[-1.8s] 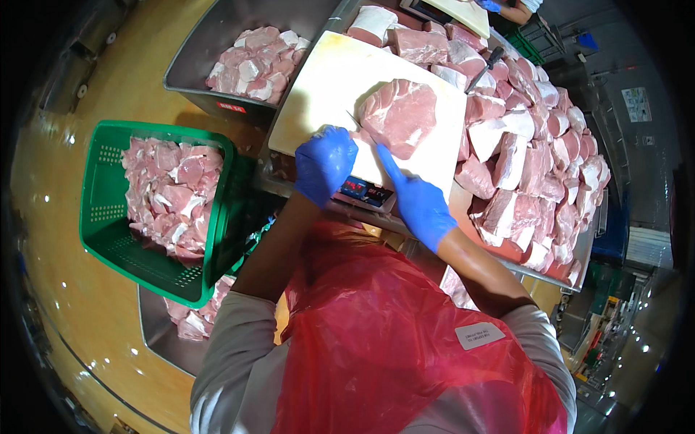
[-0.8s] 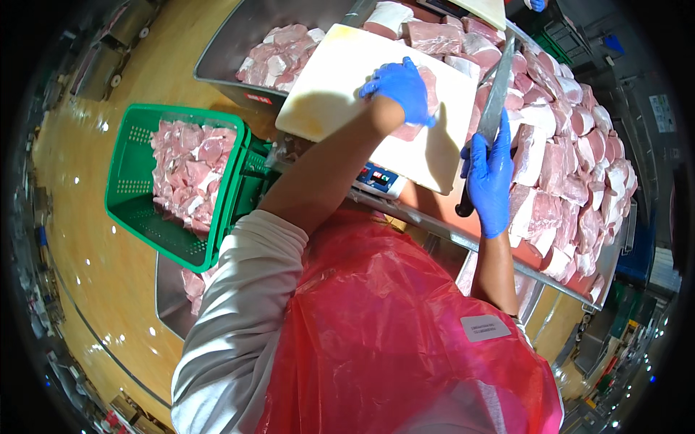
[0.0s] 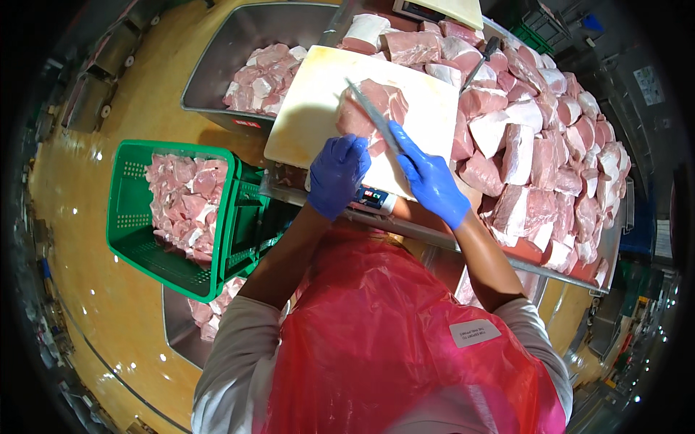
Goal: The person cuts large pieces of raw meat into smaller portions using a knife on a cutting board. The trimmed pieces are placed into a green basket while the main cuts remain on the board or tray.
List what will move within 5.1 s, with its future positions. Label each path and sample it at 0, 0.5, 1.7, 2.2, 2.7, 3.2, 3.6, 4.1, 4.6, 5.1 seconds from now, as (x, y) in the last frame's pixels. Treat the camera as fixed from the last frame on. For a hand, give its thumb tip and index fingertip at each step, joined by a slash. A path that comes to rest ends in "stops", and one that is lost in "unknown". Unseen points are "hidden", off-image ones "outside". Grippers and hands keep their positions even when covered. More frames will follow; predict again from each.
long knife with black handle: (389, 136) (422, 163) (466, 139) (484, 102) (489, 140) (471, 142) (388, 150) (453, 193) (375, 144) (482, 175)
rounded pork cut with fat streaks: (375, 114) (374, 115) (374, 115) (374, 115) (374, 115) (391, 113) (399, 118) (390, 116) (388, 111) (388, 111)
small pork trimming: hidden (367, 150) (188, 198) hidden hidden hidden hidden hidden hidden hidden
small pork trimming: hidden hidden hidden hidden hidden hidden hidden hidden (349, 139) (183, 196)
left hand: (367, 154)/(369, 144) (365, 168)/(362, 160) (197, 201)/(192, 205) (243, 89)/(248, 89) (318, 74)/(306, 62) (392, 122)/(408, 89) (392, 124)/(418, 113) (388, 109)/(399, 96) (358, 140)/(347, 142) (183, 193)/(174, 187)
right hand: (403, 158)/(399, 122) (460, 183)/(428, 159) (469, 158)/(470, 126) (480, 96)/(478, 106) (487, 129)/(482, 135) (462, 155)/(461, 162) (404, 172)/(405, 162) (468, 212)/(472, 203) (395, 172)/(396, 159) (475, 188)/(474, 194)

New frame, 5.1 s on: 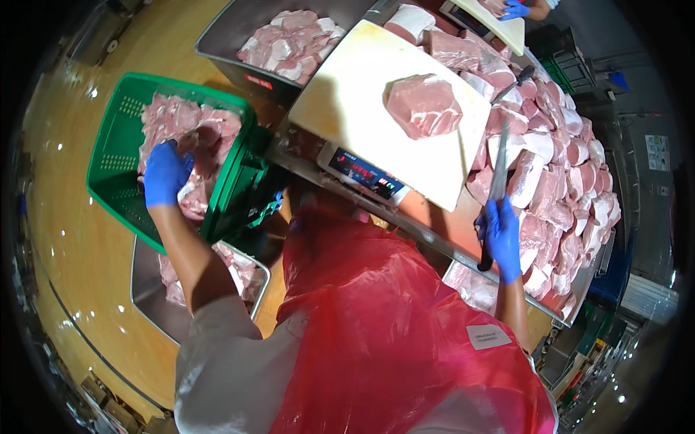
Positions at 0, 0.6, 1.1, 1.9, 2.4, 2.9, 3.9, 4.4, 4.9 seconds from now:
long knife with black handle: (497, 190) (484, 156) (472, 123) (480, 300) (515, 247) (504, 196) (460, 198) (456, 184) (457, 178)
rounded pork cut with fat streaks: (424, 106) (424, 106) (402, 86) hidden hidden hidden hidden hidden hidden
oblong pork loin cut: (525, 179) (525, 179) (525, 179) (508, 170) (533, 160) (401, 112) stops
left hand: (186, 138)/(176, 131) (387, 52)/(382, 44) (383, 107)/(390, 101) (521, 161)/(513, 144) (524, 150)/(531, 128) (369, 161)/(394, 142) (349, 154)/(346, 145) (394, 191)/(392, 183) (398, 186)/(406, 170)
right hand: (489, 200)/(485, 206) (485, 145)/(474, 140) (472, 116)/(459, 101) (478, 297)/(473, 290) (513, 247)/(507, 240) (497, 200)/(490, 203) (479, 224)/(479, 215) (463, 195)/(458, 184) (469, 187)/(469, 180)

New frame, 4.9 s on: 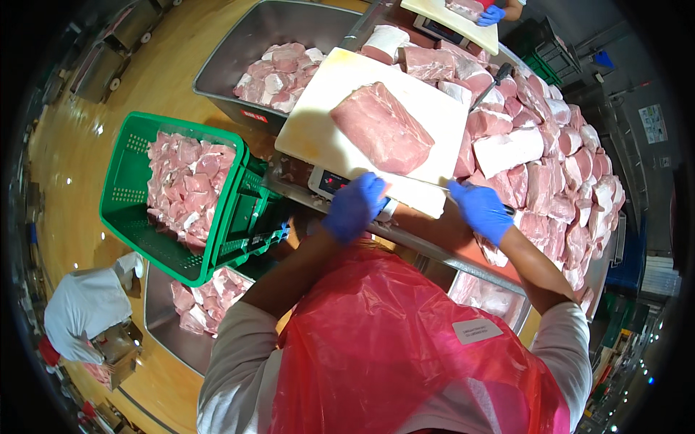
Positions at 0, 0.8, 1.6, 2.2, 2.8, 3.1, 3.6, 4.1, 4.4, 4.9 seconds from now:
long knife with black handle: (443, 188) (416, 165) (370, 158) (366, 139) (398, 206) (350, 123) (445, 229) (465, 169) (471, 208) (374, 139)
oblong pork loin cut: (382, 128) (390, 129) (388, 127) (388, 127) (391, 130) (398, 132) (404, 140) (398, 135) (390, 120) (386, 118)
round pork slice: hidden hidden (351, 141) (353, 142) (346, 150) (354, 175) (202, 150) hidden hidden hidden
left hand: (382, 201)/(387, 184) (356, 100)/(359, 82) (365, 163)/(351, 159) (358, 157)/(348, 153) (345, 170)/(342, 165) (349, 188)/(346, 184) (199, 159)/(201, 155) (413, 159)/(425, 113) (373, 160)/(406, 155) (364, 160)/(359, 149)
right hand: (455, 195)/(455, 188) (413, 172)/(408, 174) (389, 210)/(380, 165) (383, 194)/(376, 142) (415, 256)/(402, 206) (366, 185)/(358, 129) (449, 253)/(451, 213) (452, 186)/(472, 163) (460, 224)/(474, 202) (391, 186)/(384, 140)

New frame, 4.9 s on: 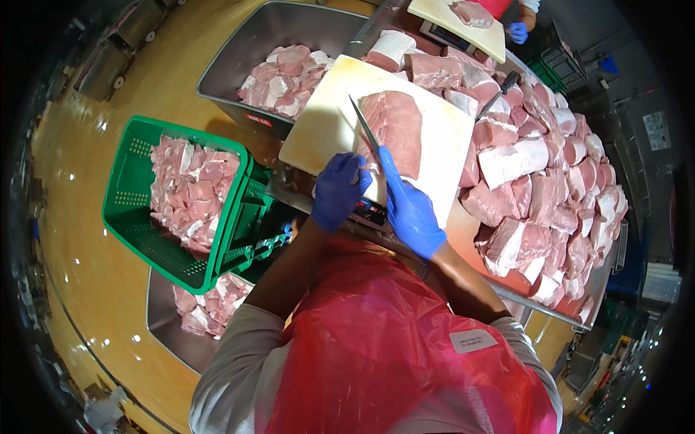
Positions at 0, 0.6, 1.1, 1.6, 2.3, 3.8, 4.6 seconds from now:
long knife with black handle: (377, 152) (423, 201) (422, 193) (411, 187) (475, 166) (361, 116) (331, 103)
oblong pork loin cut: (390, 132) (390, 132) (390, 132) (390, 132) (393, 125) (382, 108) (377, 109)
thin pork strip: hidden (366, 171) (359, 172) (352, 174) hidden hidden hidden
left hand: (367, 173)/(362, 162) (353, 170)/(351, 164) (366, 183)/(362, 183) (342, 179)/(338, 182) (388, 172)/(405, 152) (349, 124)/(340, 124) (346, 134)/(336, 136)
right hand: (394, 199)/(387, 153) (463, 235)/(434, 203) (454, 219)/(423, 193) (451, 216)/(421, 190) (467, 188)/(481, 157) (362, 127)/(355, 89) (356, 141)/(334, 101)

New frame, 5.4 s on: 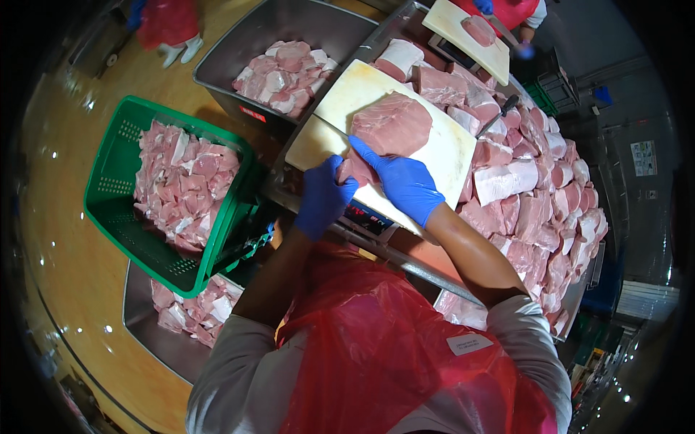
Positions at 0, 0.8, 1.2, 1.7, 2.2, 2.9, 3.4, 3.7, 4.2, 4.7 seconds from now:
long knife with black handle: (350, 139) (375, 131) (416, 197) (372, 133) (437, 205) (373, 176) (472, 165) (472, 165) (384, 135) (431, 212)
oblong pork loin cut: (392, 126) (395, 128) (399, 134) (395, 139) (395, 139) (395, 139) (395, 139) (395, 139) (397, 141) (398, 145)
small pork trimming: hidden hidden hidden (365, 150) (344, 170) hidden hidden hidden hidden hidden
left hand: (351, 175)/(343, 174) (261, 151)/(257, 135) (323, 155)/(321, 148) (366, 160)/(356, 158) (329, 173)/(325, 172) (265, 186)/(262, 181) (242, 116)/(240, 91) (345, 122)/(348, 110) (369, 175)/(370, 170) (362, 181)/(362, 168)
right hand: (385, 175)/(359, 145) (395, 176)/(380, 131) (443, 229)/(422, 198) (395, 181)/(381, 141) (468, 236)/(443, 208) (408, 214)/(383, 178) (465, 190)/(482, 155) (459, 193)/(481, 155) (390, 183)/(393, 137) (454, 248)/(439, 214)

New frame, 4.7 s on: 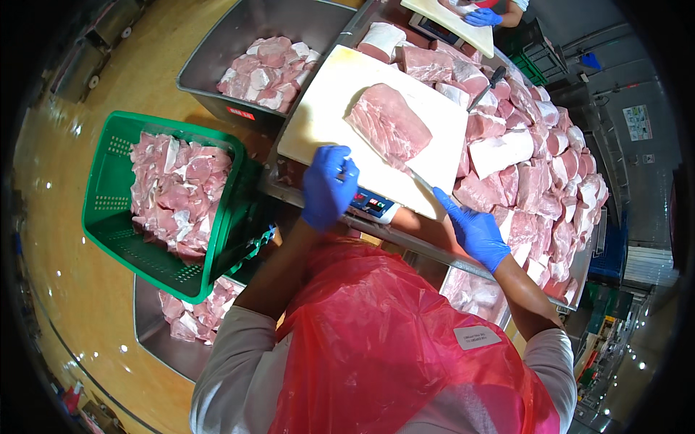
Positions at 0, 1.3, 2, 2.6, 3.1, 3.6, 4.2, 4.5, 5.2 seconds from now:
long knife with black handle: (430, 188) (444, 189) (457, 115) (433, 142) (381, 115) (405, 160) (378, 145) (420, 193) (362, 137)
oblong pork loin cut: (389, 125) (389, 125) (397, 124) (399, 129) stops
thin pork strip: (375, 151) (290, 163) hidden hidden hidden hidden hidden hidden hidden
small pork trimming: hidden hidden hidden hidden (367, 122) (353, 140) hidden hidden hidden
small pork trimming: hidden hidden hidden hidden hidden hidden (368, 137) (370, 156) (358, 157)
left hand: (355, 163)/(354, 150) (277, 172)/(272, 168) (361, 137)/(357, 133) (377, 142)/(370, 120) (368, 135)/(359, 132) (355, 142)/(350, 125) (213, 136)/(203, 127) (364, 160)/(355, 141) (361, 158)/(353, 159)
right hand: (457, 222)/(438, 189) (477, 211)/(453, 188) (449, 117)/(472, 96) (435, 169)/(438, 132) (385, 161)/(393, 115) (416, 210)/(412, 159) (396, 196)/(386, 149) (436, 236)/(425, 195) (386, 189)/(373, 143)

